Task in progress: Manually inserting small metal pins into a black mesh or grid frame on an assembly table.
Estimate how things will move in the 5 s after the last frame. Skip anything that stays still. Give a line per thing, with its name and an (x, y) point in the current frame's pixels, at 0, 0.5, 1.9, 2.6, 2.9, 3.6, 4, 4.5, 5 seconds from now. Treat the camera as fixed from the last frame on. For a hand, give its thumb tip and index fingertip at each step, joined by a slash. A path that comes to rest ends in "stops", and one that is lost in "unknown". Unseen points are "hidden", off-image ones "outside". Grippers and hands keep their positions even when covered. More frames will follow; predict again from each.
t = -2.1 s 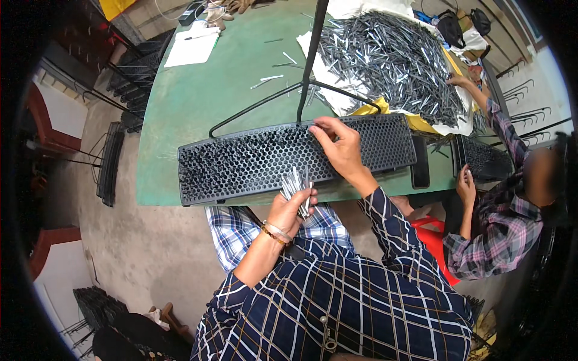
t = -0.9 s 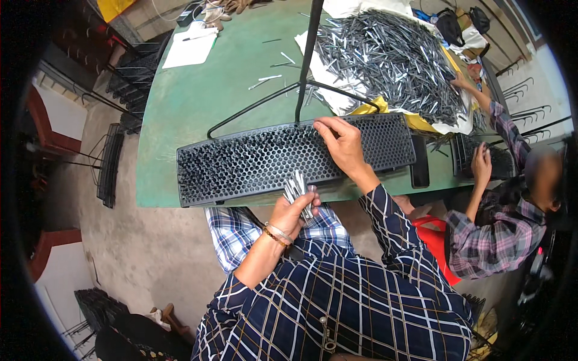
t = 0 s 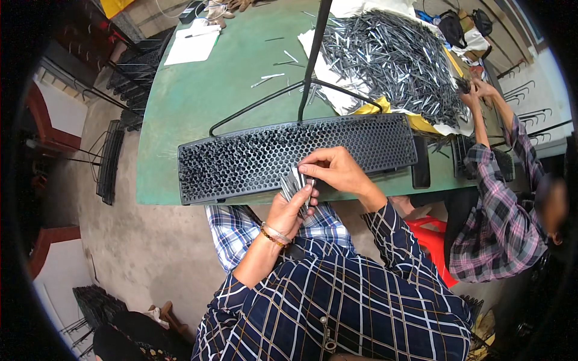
bundle of metal pins: (295, 185) (295, 185) (279, 185) (275, 183) (275, 186) (289, 188) (289, 188) (290, 188) (284, 187)
left hand: (308, 187)/(312, 184) (308, 189)/(312, 186) (295, 188)/(297, 183) (290, 185)/(293, 180) (289, 184)/(292, 179) (301, 193)/(305, 191) (302, 194)/(306, 191) (303, 196)/(307, 191) (298, 190)/(302, 185)
right hand: (304, 168)/(301, 166) (301, 131)/(300, 127) (284, 143)/(283, 138) (290, 162)/(290, 161) (292, 172)/(288, 170) (285, 137)/(283, 128) (283, 143)/(278, 133) (282, 142)/(280, 133) (292, 170)/(293, 165)

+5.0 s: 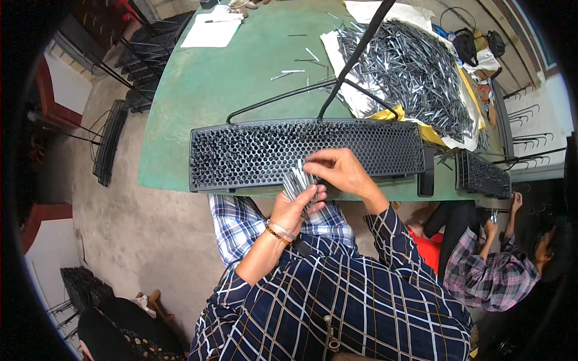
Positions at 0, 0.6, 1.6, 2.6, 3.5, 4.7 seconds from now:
right hand: (310, 166)/(309, 162) (320, 129)/(320, 123) (312, 152)/(311, 149) (298, 136)/(299, 130) (295, 141)/(297, 131) (298, 145)/(301, 140)

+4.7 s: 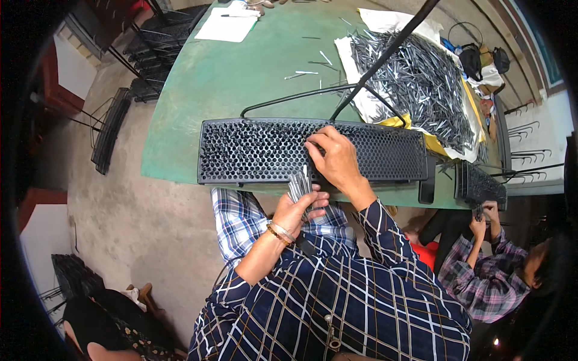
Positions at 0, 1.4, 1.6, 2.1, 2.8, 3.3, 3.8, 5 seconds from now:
right hand: (310, 145)/(313, 140) (309, 145)/(310, 140) (309, 145)/(310, 139) (324, 155)/(321, 153) (318, 148)/(320, 139) (328, 157)/(325, 156) (326, 142)/(326, 135) (307, 135)/(307, 129)

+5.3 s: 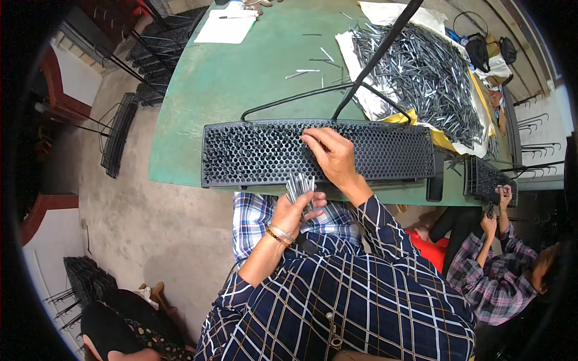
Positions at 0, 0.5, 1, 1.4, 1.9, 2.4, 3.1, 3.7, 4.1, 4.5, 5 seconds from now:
right hand: (308, 139)/(308, 133) (301, 150)/(304, 142) (309, 167)/(310, 167) (318, 143)/(317, 136) (311, 151)/(311, 144) (319, 167)/(317, 167) (321, 143)/(322, 138) (319, 146)/(321, 139) (316, 152)/(316, 146) (322, 146)/(322, 137) (322, 149)/(323, 141)

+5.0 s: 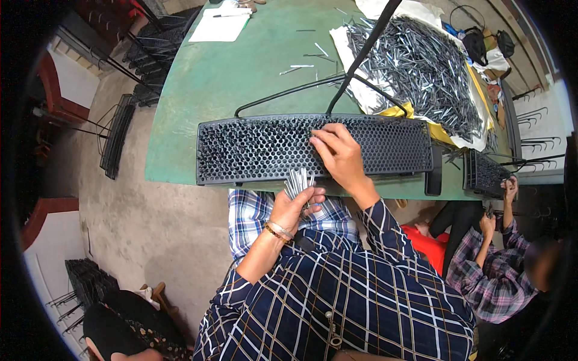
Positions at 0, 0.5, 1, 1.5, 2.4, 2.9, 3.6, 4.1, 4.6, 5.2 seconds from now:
bundle of metal pins: (299, 184) (302, 180) (310, 181) (311, 182) (316, 179) (316, 180) (314, 179) (312, 178) (311, 179) (308, 176)
left hand: (311, 188)/(315, 185) (314, 184)/(318, 179) (324, 185)/(328, 185) stops
right hand: (315, 143)/(316, 135) (322, 162)/(319, 161) (332, 124)/(332, 119) (327, 134)/(329, 126) (333, 124)/(335, 117) (328, 127)/(331, 120) (323, 136)/(325, 127) (326, 170)/(327, 168) (331, 127)/(332, 117) (337, 148)/(331, 144)

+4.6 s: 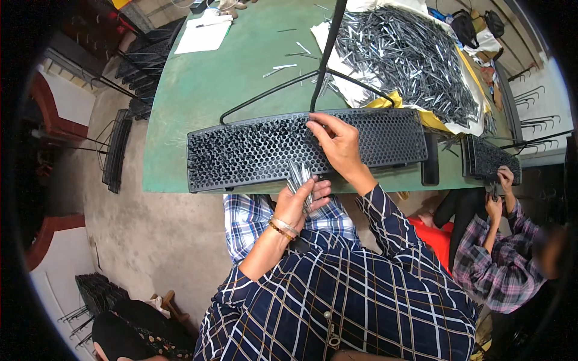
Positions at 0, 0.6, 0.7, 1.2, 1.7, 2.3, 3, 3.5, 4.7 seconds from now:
bundle of metal pins: (300, 179) (296, 176) (297, 177) (303, 181) (304, 178) (305, 179) (299, 178) (313, 175) (304, 180)
right hand: (313, 125)/(314, 115) (322, 145)/(316, 142) (320, 151)/(314, 149) (315, 128)/(314, 120) (304, 137)/(303, 129) (305, 135)/(306, 129) (314, 141)/(314, 135) (329, 121)/(327, 116) (318, 131)/(319, 122)

